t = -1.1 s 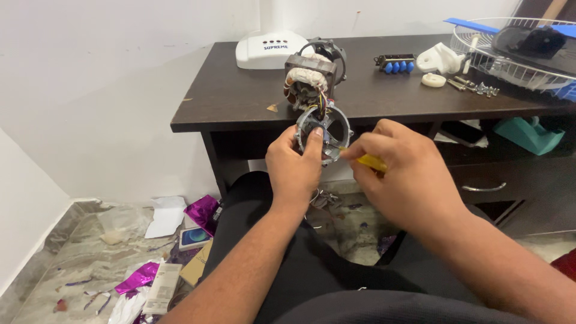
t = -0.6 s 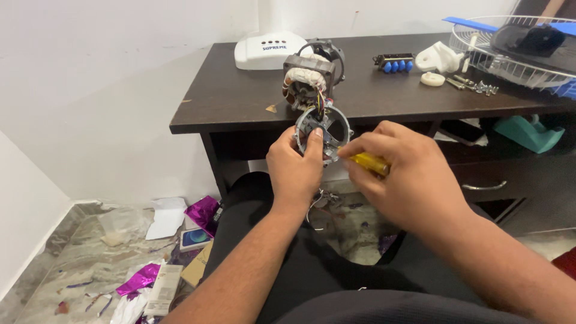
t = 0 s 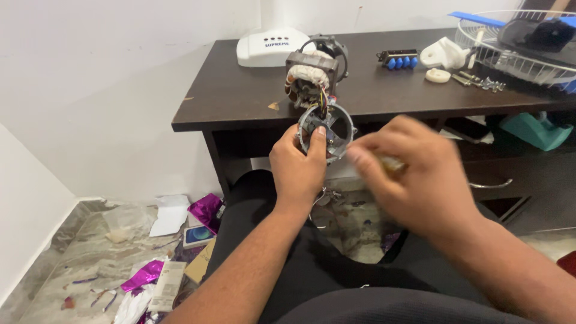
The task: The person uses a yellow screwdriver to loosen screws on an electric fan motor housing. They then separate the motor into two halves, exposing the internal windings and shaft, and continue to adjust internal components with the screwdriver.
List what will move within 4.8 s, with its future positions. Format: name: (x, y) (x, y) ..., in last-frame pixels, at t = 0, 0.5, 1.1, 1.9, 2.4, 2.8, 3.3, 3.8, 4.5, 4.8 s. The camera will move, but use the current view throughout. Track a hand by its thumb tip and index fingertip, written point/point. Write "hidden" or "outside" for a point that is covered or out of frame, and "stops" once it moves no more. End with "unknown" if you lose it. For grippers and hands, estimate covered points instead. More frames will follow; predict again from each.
yellow screwdriver: (390, 165) (388, 91) (382, 91) stops
right hand: (360, 157)/(360, 156) (372, 96)/(377, 86) (335, 144)/(348, 138) (335, 144)/(348, 143) (383, 68)/(397, 66) (394, 48)/(408, 46) (377, 47)/(385, 47) (336, 143)/(348, 136) (334, 145)/(346, 138) (334, 143)/(343, 141)

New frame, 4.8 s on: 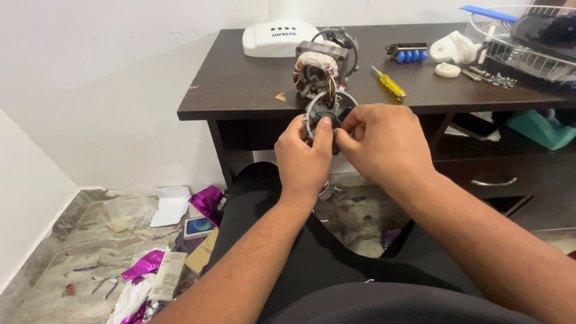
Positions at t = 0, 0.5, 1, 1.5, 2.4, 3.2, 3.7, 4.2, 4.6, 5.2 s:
left hand: (328, 120)/(328, 126) (328, 117)/(327, 125) (329, 119)/(330, 124) (328, 116)/(331, 121) (321, 116)/(326, 114) (323, 112)/(333, 122) (322, 109)/(334, 121) (325, 110)/(335, 121) (327, 112)/(335, 124) (328, 114)/(334, 128)
right hand: (339, 134)/(349, 133) (337, 134)/(349, 132) (335, 133)/(349, 133) (354, 114)/(358, 117) (430, 165)/(432, 171) (421, 160)/(427, 169) (426, 164)/(426, 169) (422, 162)/(422, 167) (424, 160)/(426, 165) (399, 173)/(395, 180)

